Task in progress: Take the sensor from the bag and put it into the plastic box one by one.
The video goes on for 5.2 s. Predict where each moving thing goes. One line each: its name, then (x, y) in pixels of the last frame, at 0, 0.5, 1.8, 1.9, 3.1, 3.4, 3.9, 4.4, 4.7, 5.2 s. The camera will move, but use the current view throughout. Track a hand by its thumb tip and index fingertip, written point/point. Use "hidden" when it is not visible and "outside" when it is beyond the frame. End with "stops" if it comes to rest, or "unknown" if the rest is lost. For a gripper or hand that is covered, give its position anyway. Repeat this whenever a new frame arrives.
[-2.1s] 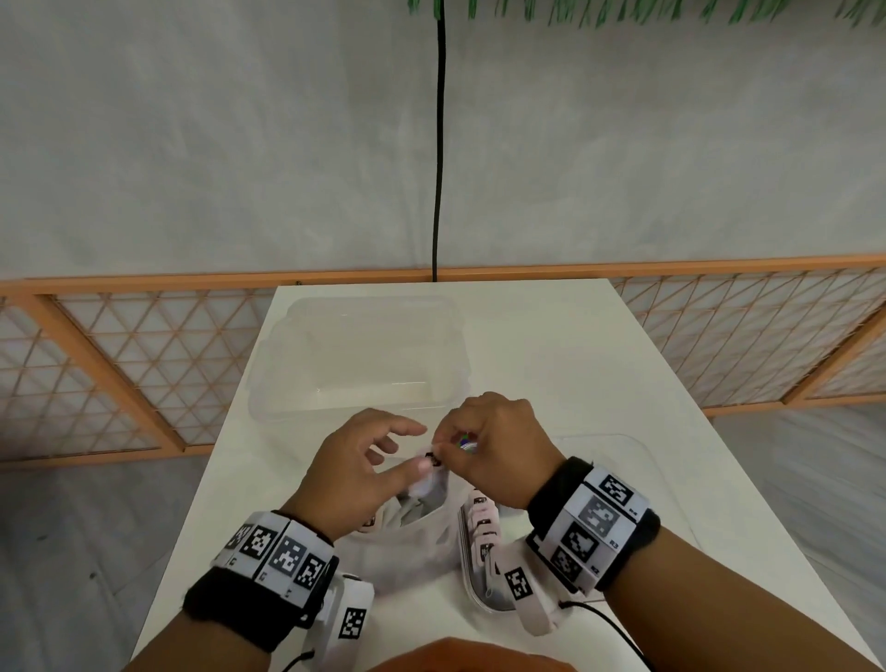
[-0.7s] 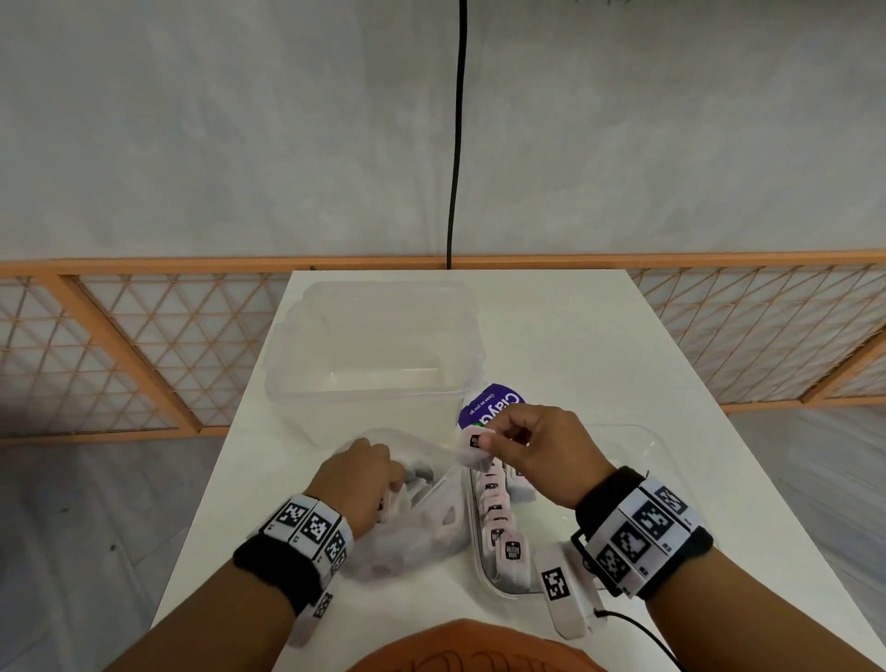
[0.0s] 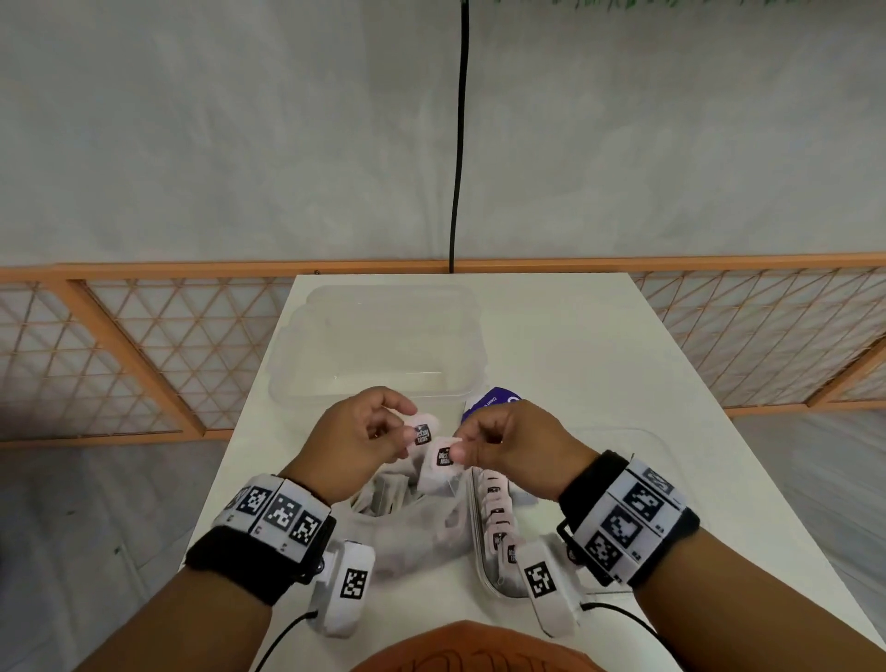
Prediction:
small white sensor packets with black label: (440, 464) (446, 452) (527, 497) (527, 496) hidden hidden hidden hidden hidden hidden
small white sensor packets with black label: hidden hidden hidden hidden hidden (402, 502) (413, 462) (420, 444) (422, 440) (432, 449)
left hand: (410, 433)/(411, 417) (426, 429)/(437, 387) (428, 454)/(417, 394) (428, 455)/(417, 396) (404, 496)/(416, 488) (391, 481)/(396, 486) (421, 449)/(413, 448) (427, 433)/(433, 434) (410, 424)/(425, 432) (408, 439)/(393, 429)
right hand: (447, 449)/(459, 457) (442, 437)/(466, 437) (532, 494)/(536, 484) (531, 492)/(534, 481) (462, 493)/(452, 490) (463, 491)/(452, 489) (428, 472)/(401, 422) (437, 452)/(432, 416) (448, 435)/(438, 410) (456, 428)/(445, 430)

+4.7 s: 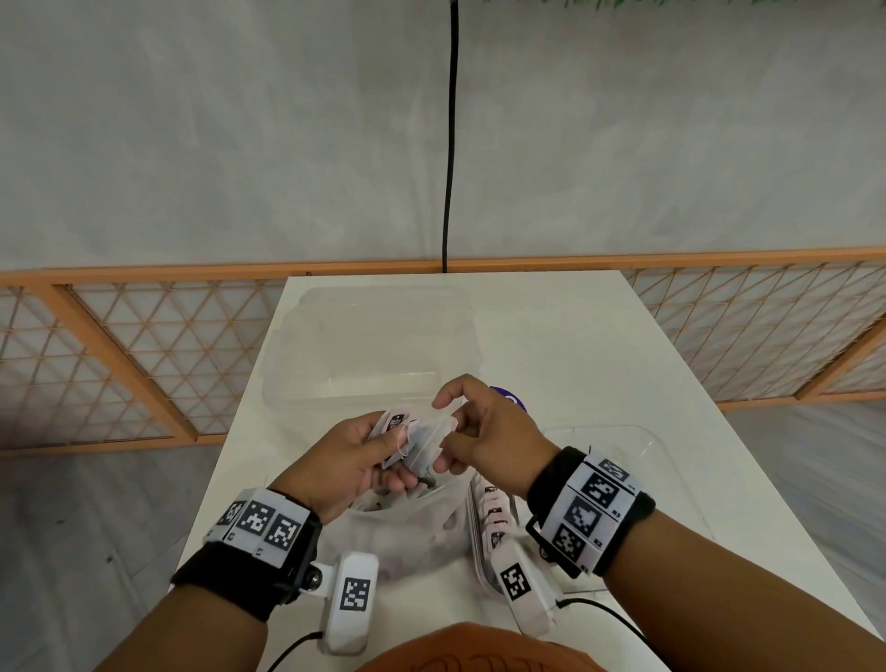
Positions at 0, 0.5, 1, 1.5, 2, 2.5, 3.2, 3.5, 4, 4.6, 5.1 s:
small white sensor packets with black label: (419, 442) (429, 450) (440, 435) (434, 446) (429, 430) (428, 425) (444, 423) (448, 427) (468, 431) (537, 520) (531, 511)
left hand: (407, 426)/(422, 433) (405, 441)/(390, 431) (404, 458)/(373, 455) (438, 450)/(432, 442) (407, 414)/(401, 424) (426, 417)/(410, 408) (413, 404)/(415, 412) (432, 422)/(422, 412) (448, 445)/(444, 418) (423, 455)/(418, 419) (418, 456)/(413, 425)
right hand: (445, 436)/(435, 411) (453, 428)/(443, 431) (444, 426)/(461, 438) (436, 445)/(440, 443) (444, 432)/(449, 431) (430, 440)/(446, 435) (440, 399)/(455, 404) (441, 400)/(454, 403) (468, 419)/(472, 422) (550, 522)/(549, 508) (541, 514)/(542, 501)

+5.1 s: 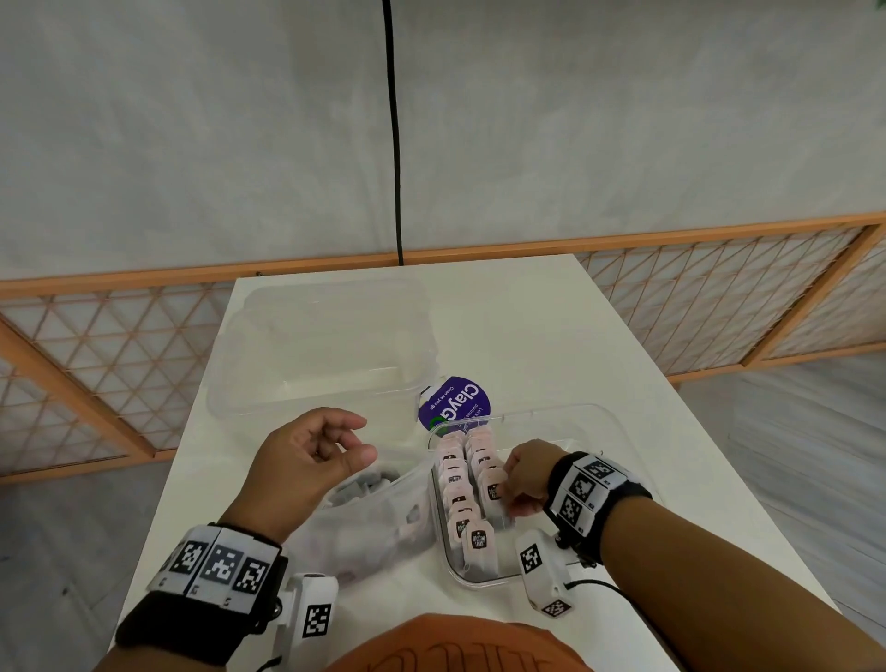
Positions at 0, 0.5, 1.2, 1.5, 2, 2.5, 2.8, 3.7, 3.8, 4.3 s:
small white sensor packets with black label: hidden hidden hidden hidden (358, 498) (369, 468) (377, 432) (358, 441) (354, 433) (365, 422)
left hand: (371, 453)/(364, 422) (368, 457)/(361, 427) (369, 511)/(366, 476) (373, 513)/(364, 503) (348, 472)/(359, 468) (348, 446)/(355, 454) (350, 427)/(356, 405) (355, 407)/(349, 408) (362, 414)/(355, 395) (333, 396)/(344, 394)
right hand: (504, 498)/(504, 485) (509, 531)/(518, 522) (431, 476)/(409, 441) (420, 495)/(417, 497) (418, 485)/(413, 486) (381, 451)/(369, 415) (367, 434)/(372, 421) (364, 424)/(368, 427) (356, 422)/(363, 424) (365, 408)/(379, 413)

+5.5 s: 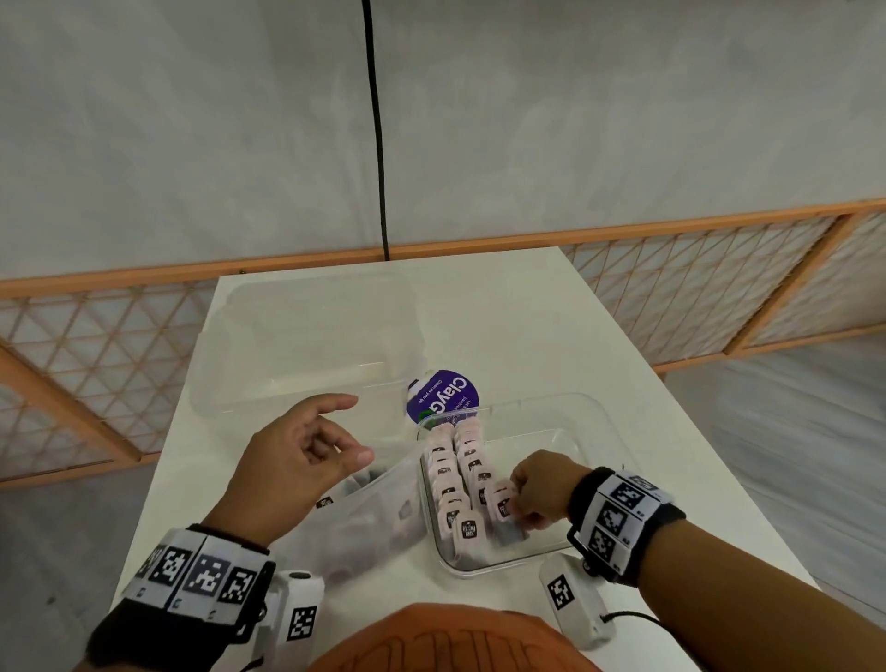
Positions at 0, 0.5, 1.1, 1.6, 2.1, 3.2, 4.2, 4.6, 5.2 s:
small white sensor packets with black label: (504, 511) (496, 518) (498, 532) (500, 539) (499, 518) (487, 511) stops
left hand: (370, 455)/(360, 402) (358, 461)/(347, 412) (344, 475)/(349, 482) (359, 494)/(358, 485) (358, 491)/(353, 487) (354, 492)/(351, 487) (361, 490)/(361, 464) (344, 496)/(344, 480) (349, 463)/(306, 484)
right hand: (517, 510)/(521, 509) (509, 525)/(508, 513) (504, 529)/(507, 490) (506, 539)/(497, 518) (503, 523)/(507, 487) (497, 528)/(508, 503) (455, 494)/(470, 497) (437, 477)/(442, 478) (437, 473)/(442, 477)

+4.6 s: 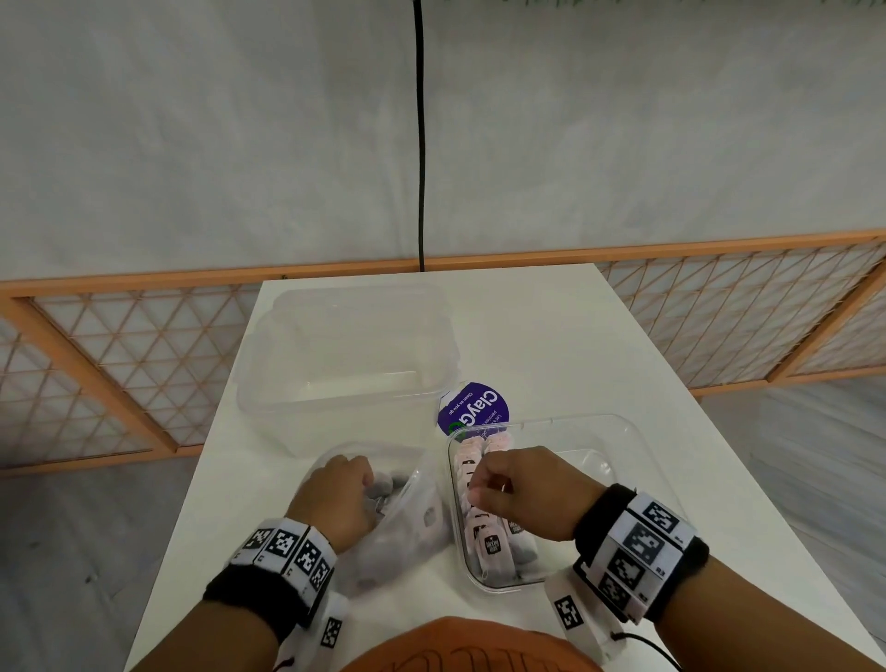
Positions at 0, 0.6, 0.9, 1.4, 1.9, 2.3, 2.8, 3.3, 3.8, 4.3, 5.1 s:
small white sensor packet with black label: hidden (373, 472) (438, 458) (527, 499) (599, 506) (573, 533) (562, 521) (601, 520) (534, 541) (529, 558) (524, 538)
left hand: (375, 502)/(375, 485) (383, 469)/(342, 487) (427, 459)/(437, 460) (508, 486)/(521, 455) (547, 571)/(525, 566) (526, 563)/(543, 546) (533, 570)/(534, 542) (568, 594)/(559, 566) (501, 542)/(520, 531) (512, 533)/(519, 533) (495, 496)/(512, 492)
right hand: (470, 490)/(473, 491) (470, 486)/(474, 490) (456, 442)/(437, 429) (530, 499)/(524, 485) (600, 522)/(589, 494) (573, 539)/(577, 536) (561, 527)/(561, 523) (600, 526)/(608, 523) (548, 525)/(549, 528) (537, 553)/(547, 555) (528, 549)/(542, 527)

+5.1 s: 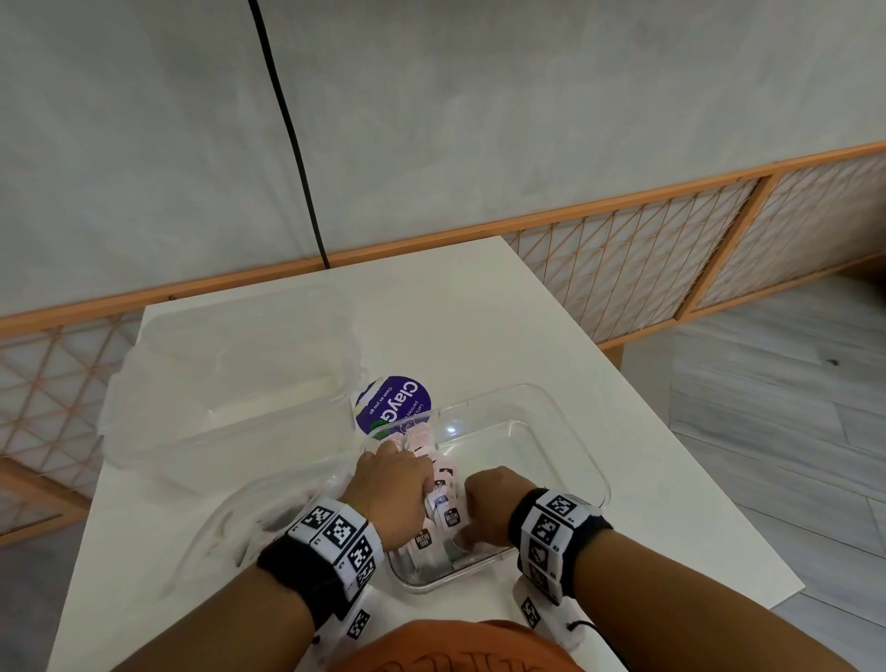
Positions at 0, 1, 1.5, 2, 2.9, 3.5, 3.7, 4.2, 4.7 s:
small white sensor packet with black label: (453, 522) (450, 525) (450, 525) (450, 525) (450, 525) (450, 525) (450, 525) (453, 536) (459, 541)
left hand: (415, 490)/(434, 482) (208, 565)/(210, 554) (195, 596)/(218, 565) (203, 590)/(217, 555) (203, 607)/(218, 592) (204, 608)/(219, 575) (204, 604)/(216, 601) (201, 604)/(214, 583) (206, 600)/(216, 568)
right hand: (457, 532)/(471, 507) (440, 489)/(434, 484) (452, 469)/(446, 453) (447, 465)/(445, 451) (458, 571)/(467, 558) (477, 583)/(467, 560) (478, 585)/(470, 563) (452, 541)/(455, 526) (464, 557)/(461, 537)

